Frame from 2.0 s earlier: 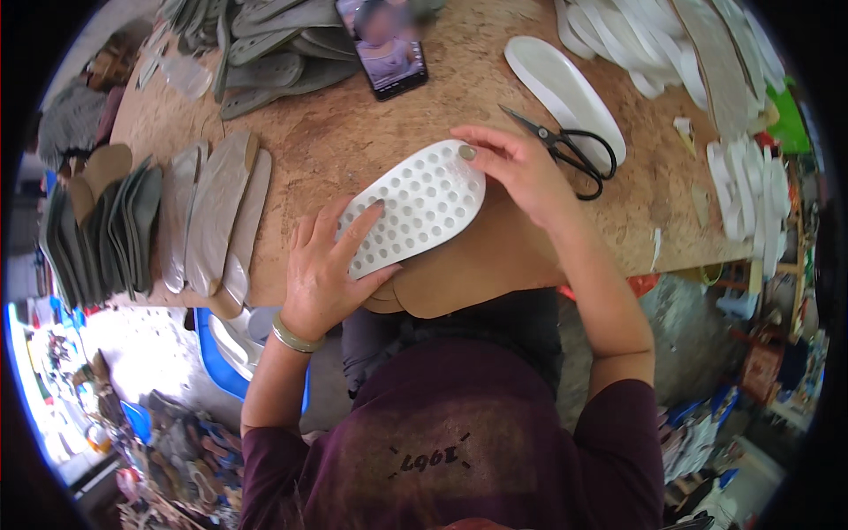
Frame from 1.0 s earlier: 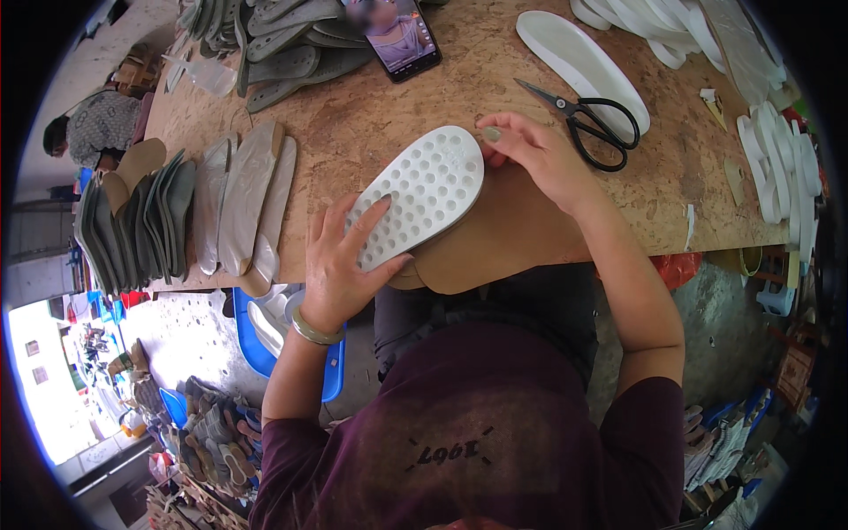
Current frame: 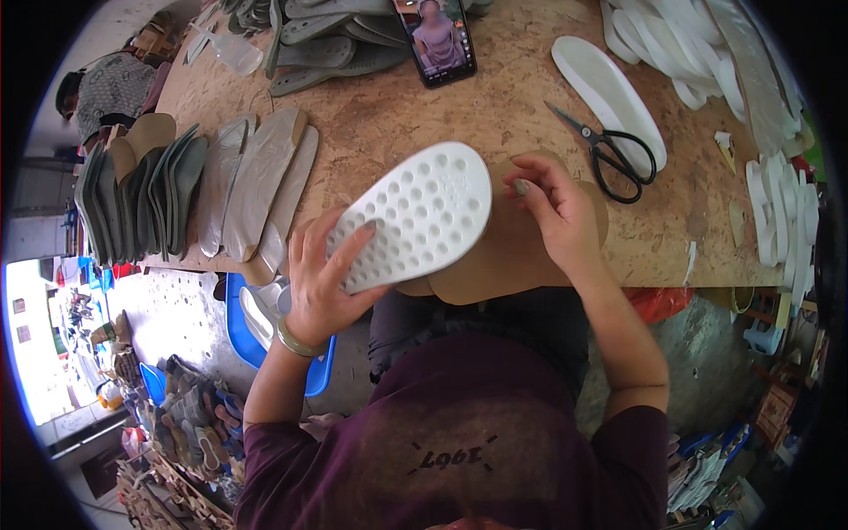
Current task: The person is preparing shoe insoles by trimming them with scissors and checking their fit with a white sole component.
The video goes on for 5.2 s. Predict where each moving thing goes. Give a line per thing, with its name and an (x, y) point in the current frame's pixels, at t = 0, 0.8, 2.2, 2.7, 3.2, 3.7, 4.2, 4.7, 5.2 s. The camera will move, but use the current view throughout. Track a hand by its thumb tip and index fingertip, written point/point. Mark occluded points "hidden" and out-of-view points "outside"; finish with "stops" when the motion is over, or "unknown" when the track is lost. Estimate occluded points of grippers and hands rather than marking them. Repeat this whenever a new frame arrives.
white dimpled shoe sole: (411, 219) (465, 305) (503, 278) (545, 301) (517, 278) (507, 283) (506, 316) (470, 329) (404, 242)
tan insole sheet: hidden (446, 245) hidden (530, 213) (506, 207) (507, 210) (505, 255) (456, 282) (425, 219)
left hand: (382, 281)/(373, 226) (433, 344)/(420, 313) (470, 369)/(423, 241) (494, 350)/(514, 326) (479, 336)/(484, 305) (472, 334)/(472, 300) (462, 334)/(473, 325) (441, 332)/(474, 350) (358, 231)/(425, 205)
right hand: (513, 196)/(511, 162) (573, 242)/(505, 218) (543, 306)/(448, 259) (616, 261)/(576, 221) (614, 262)/(564, 222) (620, 291)/(547, 226) (646, 295)/(591, 209) (646, 242)/(606, 190) (541, 272)/(522, 209)

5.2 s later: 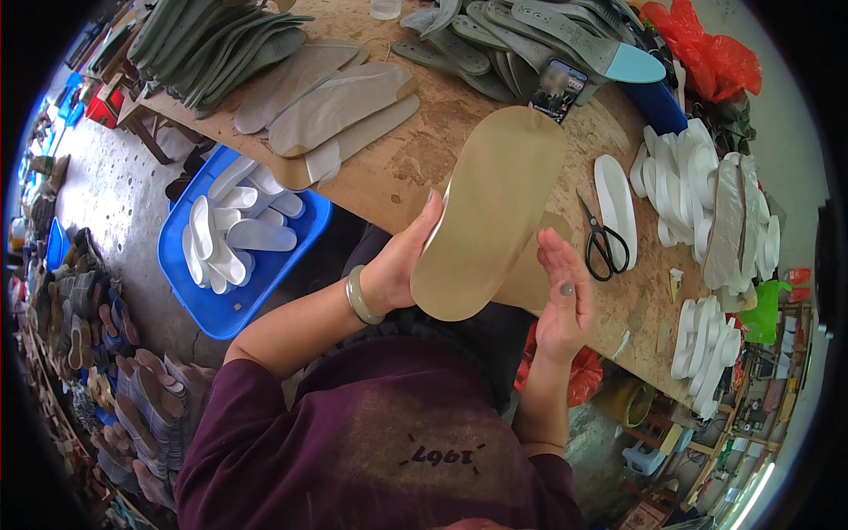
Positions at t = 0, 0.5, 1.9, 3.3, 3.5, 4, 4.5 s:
white dimpled shoe sole: (477, 219) (483, 237) hidden (485, 170) (485, 170) (477, 180) (478, 185)
tan insole sheet: (486, 215) (485, 234) (468, 176) (477, 177) (458, 183) (429, 228) (386, 384)
left hand: (433, 193)/(485, 206) (437, 207)/(489, 225) (457, 227)/(467, 165) (450, 197)/(453, 106) (466, 155)/(475, 98) (472, 176)/(468, 153) (479, 174)/(475, 153)
right hand: (566, 281)/(564, 239) (524, 279)/(542, 237) (543, 194)/(549, 180) (540, 213)/(533, 198) (534, 219)/(525, 199) (427, 330)/(403, 300) (385, 479)/(352, 464)

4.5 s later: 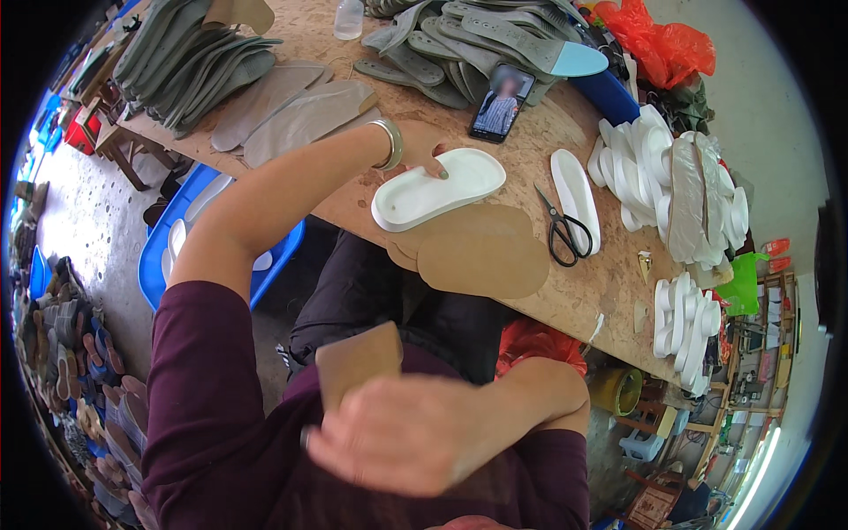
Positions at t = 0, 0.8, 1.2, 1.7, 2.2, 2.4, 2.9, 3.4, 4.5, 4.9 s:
white dimpled shoe sole: (439, 188) (418, 150) (418, 150) (422, 147) (475, 289) (484, 321) (498, 298) (501, 304) (490, 309) (501, 265)
tan insole sheet: (360, 367) (506, 248) (479, 254) (475, 265) stops
left hand: (438, 178)/(434, 159) (447, 301)/(455, 292) (398, 240)/(425, 233) (372, 171)/(381, 128) (406, 244)/(416, 277) (425, 273)/(437, 311) (415, 283)/(408, 257) (416, 290)/(409, 264) (425, 294)/(412, 256) (462, 301)/(491, 257)
right hand: (367, 458)/(332, 440) (591, 197)/(582, 176) (568, 280)/(563, 279) (514, 298)/(499, 282) (565, 335)/(573, 274) (551, 343)/(560, 301) (557, 281)/(556, 278) (557, 278)/(555, 275) (547, 291)/(552, 281) (527, 280)/(533, 269)

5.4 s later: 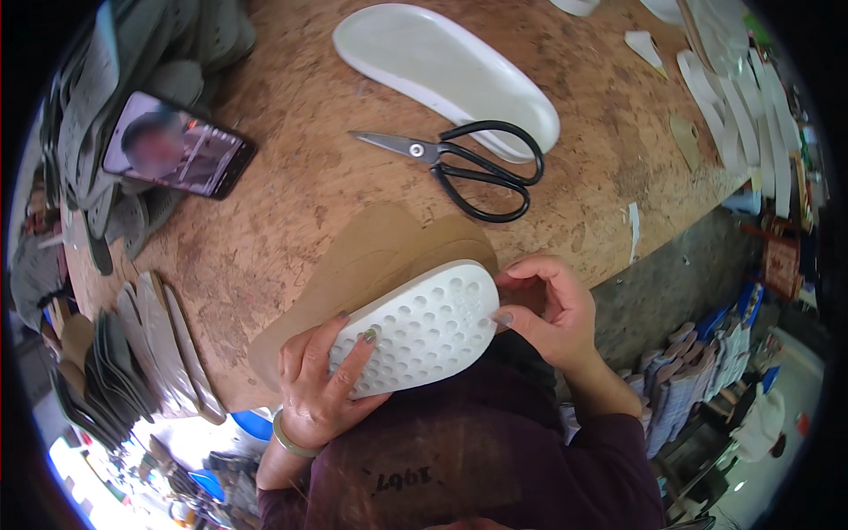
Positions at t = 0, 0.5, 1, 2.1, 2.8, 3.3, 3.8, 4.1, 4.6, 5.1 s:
white dimpled shoe sole: (413, 331) (410, 330) (410, 326) (403, 305) (404, 307) (362, 318) hidden hidden hidden hidden
tan insole sheet: (404, 278) (404, 278) (404, 278) hidden hidden (416, 278) (369, 297) (367, 333) (369, 321) (335, 332)
left hand: (379, 387)/(373, 342) (373, 384)/(367, 342) (375, 382)/(372, 342) (374, 356)/(372, 315) (378, 355)/(378, 312) (358, 391)/(315, 319) (294, 372)/(331, 319) (291, 375)/(333, 337) (286, 375)/(325, 350) (270, 416)/(268, 347)
right hand: (496, 313)/(509, 273) (494, 321)/(501, 283) (488, 324)/(493, 282) (501, 278)/(494, 239) (508, 262)/(500, 218) (529, 264)/(519, 224) (419, 447)/(403, 443) (411, 468)/(365, 441) (380, 378)/(342, 287) (325, 343)/(309, 267)

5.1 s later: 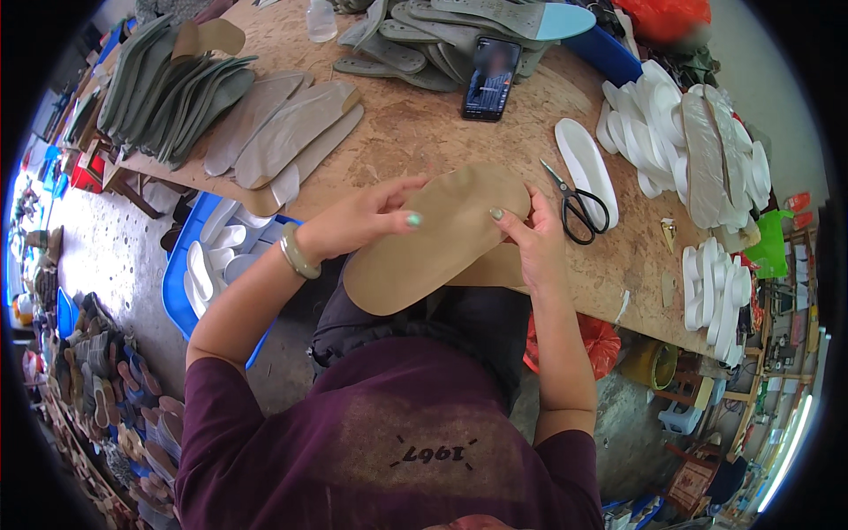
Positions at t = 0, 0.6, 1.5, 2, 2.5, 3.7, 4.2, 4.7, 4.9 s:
tan insole sheet: (437, 238) (424, 247) (418, 275) (419, 272) (419, 272) (427, 282) (449, 199) (467, 179) (476, 186)
left hand: (416, 212)/(433, 190) (435, 219)/(431, 175) (455, 236)/(461, 215) (448, 222)/(447, 219) (447, 209)/(441, 221) (452, 191)/(458, 204) (425, 161)/(424, 149) (459, 201)/(448, 167) (462, 204)/(455, 171)
right hand: (496, 209)/(505, 179) (478, 192)/(487, 177) (465, 216)/(463, 208) (485, 212)/(486, 195) (483, 211)/(488, 204) (490, 198)/(480, 194) (464, 196)/(477, 160) (468, 226)/(484, 184) (492, 220)/(509, 182)

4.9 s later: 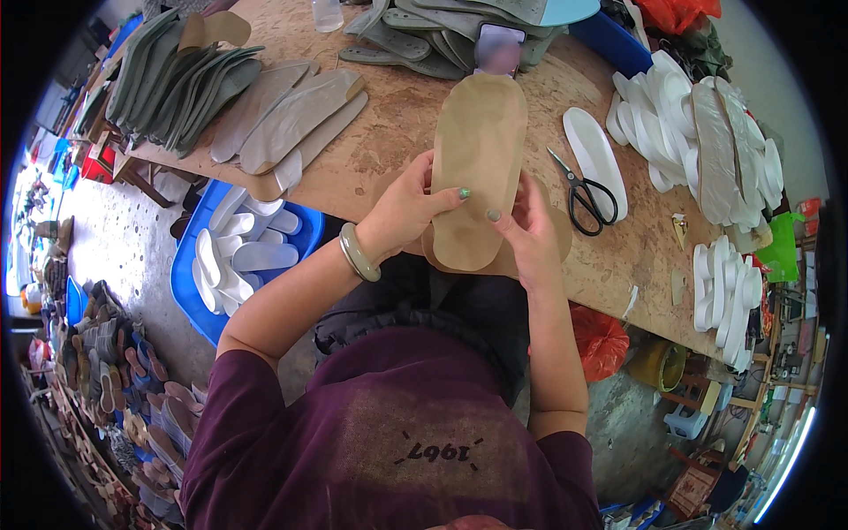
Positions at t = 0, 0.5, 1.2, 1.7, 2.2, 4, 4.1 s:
tan insole sheet: (477, 172) (435, 162) (436, 159) (431, 158) (434, 146) (436, 157) (435, 157)
left hand: (462, 190)/(456, 157) (417, 155)/(421, 146) (426, 147)/(448, 140) (412, 162)/(432, 147) (417, 166)/(433, 144) (400, 202)/(412, 196) (400, 203)/(412, 198)
right hand: (493, 206)/(512, 169) (448, 188)/(444, 155) (416, 256)/(409, 215) (436, 243)/(431, 211) (446, 174)/(445, 177) (445, 211)/(440, 204) (445, 211)/(441, 204)

